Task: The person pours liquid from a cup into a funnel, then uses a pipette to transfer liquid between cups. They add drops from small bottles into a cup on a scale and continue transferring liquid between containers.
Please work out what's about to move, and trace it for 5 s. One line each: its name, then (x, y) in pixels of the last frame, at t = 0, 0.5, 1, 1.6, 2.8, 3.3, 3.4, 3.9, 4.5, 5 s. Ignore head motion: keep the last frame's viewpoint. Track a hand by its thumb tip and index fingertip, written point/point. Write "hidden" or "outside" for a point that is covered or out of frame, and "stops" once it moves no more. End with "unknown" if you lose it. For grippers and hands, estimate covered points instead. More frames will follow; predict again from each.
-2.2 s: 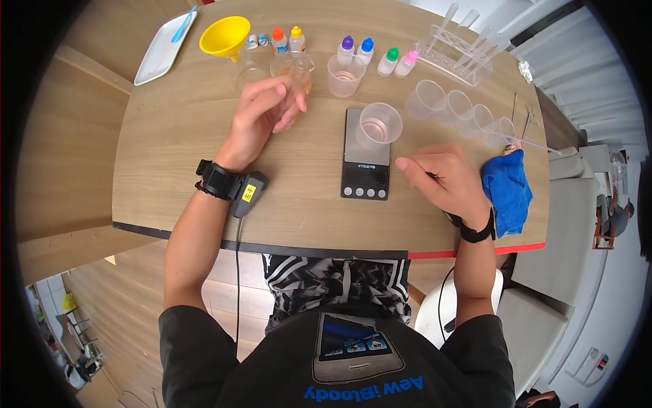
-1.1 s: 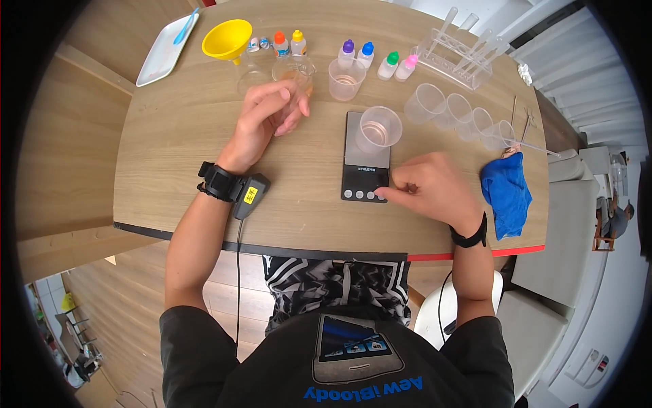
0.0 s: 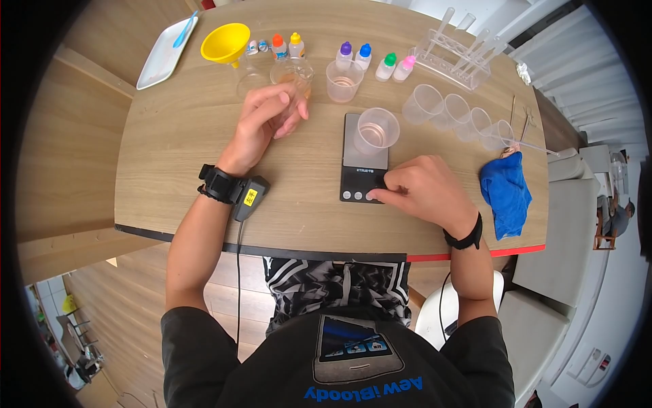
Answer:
clear plastic cup: (376, 132) (376, 132) (376, 132) (376, 132) (370, 137) (385, 90) stops
left hand: (285, 92)/(302, 115) (285, 93)/(301, 116) (286, 93)/(301, 117) (286, 95)/(301, 117) (288, 99)/(300, 123) (291, 101)/(301, 125) (292, 100)/(302, 125) (323, 142)/(330, 145) (297, 101)/(278, 46) (303, 99)/(295, 64)
right hand: (377, 196)/(405, 195) (380, 196)/(404, 194) (387, 195)/(408, 193) (387, 195)/(406, 192) (376, 157)/(356, 113) (384, 97)/(377, 66) (381, 96)/(376, 63) (340, 144)/(328, 122) (466, 108)/(452, 110) (448, 114)/(434, 118)

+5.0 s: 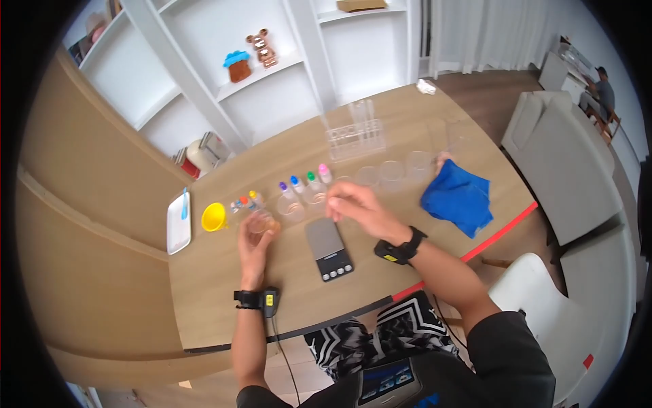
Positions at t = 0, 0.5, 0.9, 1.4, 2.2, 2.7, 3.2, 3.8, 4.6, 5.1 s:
glass beaker with orange liquid: (263, 225) (260, 230) (283, 226) (291, 228) (291, 232) stops
left hand: (272, 232)/(258, 212) (269, 239)/(254, 215) (293, 244)/(279, 209) (298, 247)/(287, 210) stops
right hand: (331, 201)/(329, 207) (324, 218)/(325, 220) (318, 237)/(323, 237) (319, 238)/(325, 236) (320, 242)/(324, 238) stops

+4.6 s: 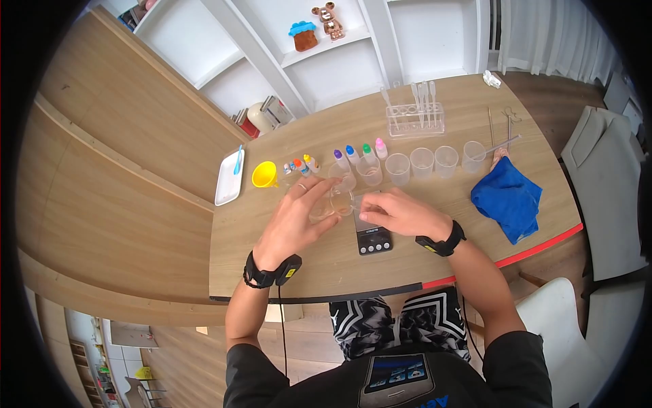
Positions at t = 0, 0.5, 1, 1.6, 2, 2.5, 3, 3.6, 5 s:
glass beaker with orange liquid: (335, 201) (335, 202) (335, 202) (305, 191) (314, 184) stops
right hand: (363, 216)/(368, 214) (364, 217)/(370, 215) (363, 217)/(369, 215) (362, 215)/(367, 212) (362, 215)/(368, 212) (361, 214)/(367, 212) (359, 219)/(358, 213) (358, 212)/(352, 199) (360, 141)/(362, 134)

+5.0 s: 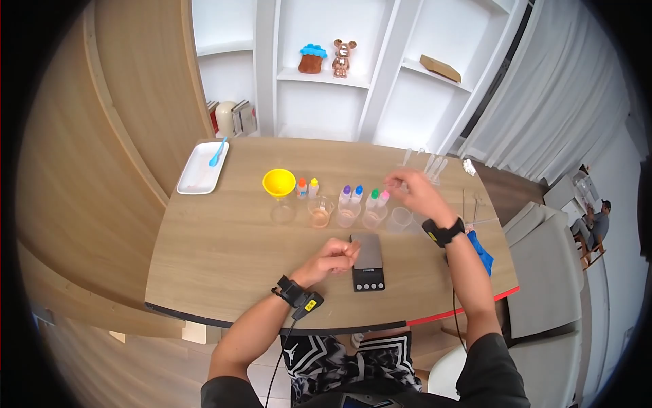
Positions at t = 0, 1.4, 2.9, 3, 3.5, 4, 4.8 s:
dropper bottle with blue collar: (357, 197) (364, 247) (361, 249) (359, 251) (356, 247) (366, 245) (389, 212)
blue bottle cap: (359, 190) (381, 234) (386, 238) (386, 240) hidden hidden (404, 261)
left hand: (352, 262)/(340, 267) (363, 255)/(366, 244) (360, 254)/(363, 247) (360, 253)/(363, 247) (357, 250)/(360, 243) (362, 250)/(366, 242) (353, 237)/(360, 248)
right hand: (392, 188)/(392, 182) (376, 239)/(387, 236) (384, 243)/(383, 238) (383, 243)/(382, 239) (416, 246)/(415, 242) (395, 255)/(393, 236) (382, 222)/(375, 202)

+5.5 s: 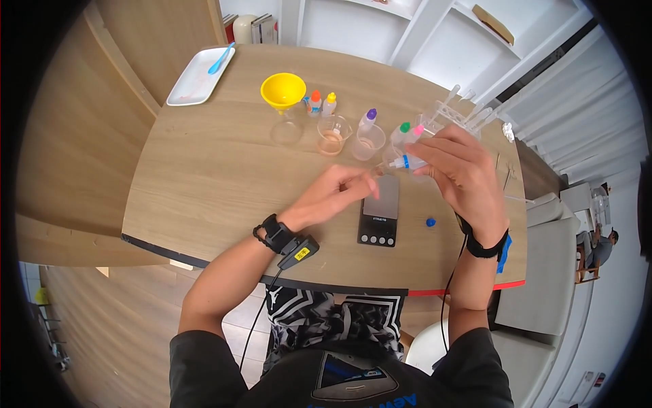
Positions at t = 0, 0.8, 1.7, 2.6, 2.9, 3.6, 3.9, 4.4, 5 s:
dropper bottle with blue collar: (413, 161) (392, 181) (392, 178) (395, 184) (394, 182) (394, 108) (383, 128) stops
blue bottle cap: (431, 221) (431, 221) (421, 174) (411, 182) (409, 177) (408, 99) (388, 116) stops
left hand: (374, 184)/(372, 201) (380, 197)/(374, 192) (378, 194)/(369, 192) (381, 197)/(363, 201) (380, 196)/(365, 199) (378, 189)/(378, 195) stops
right hand: (428, 170)/(417, 147) (404, 201)/(407, 179) (425, 182)/(422, 169) (408, 183)/(412, 178) (408, 184)/(409, 172) (410, 104)/(408, 97) (390, 119)/(385, 111) (533, 137)/(532, 136) (534, 196)/(526, 196)

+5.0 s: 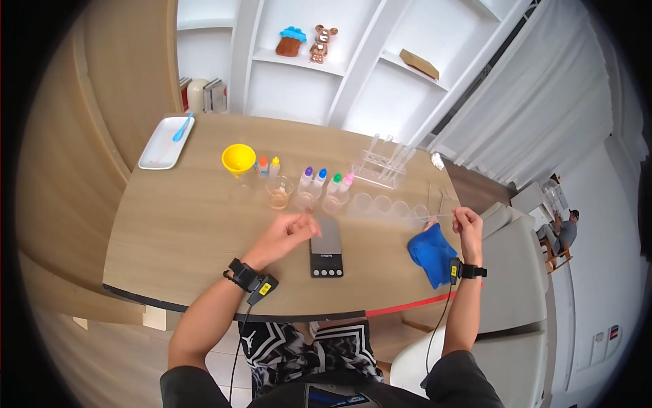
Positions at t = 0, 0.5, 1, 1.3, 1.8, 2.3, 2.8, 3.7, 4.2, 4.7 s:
glass stirring rod: (434, 215) (406, 198) (325, 209) (317, 212) (316, 206) (315, 201) stops
left hand: (315, 227)/(317, 236) (315, 230)/(317, 241) (319, 236)/(318, 246) (309, 226)/(315, 247) (309, 222)/(305, 249) (305, 224)/(310, 246) stops
right hand: (461, 207)/(455, 209) (480, 186)/(461, 187) (348, 199)/(353, 197) (329, 208)/(333, 207) (330, 210)/(341, 214) (334, 208)/(345, 218) (333, 214)/(337, 220) (333, 215)/(340, 222) (335, 213)/(339, 221) (338, 215)/(346, 225)

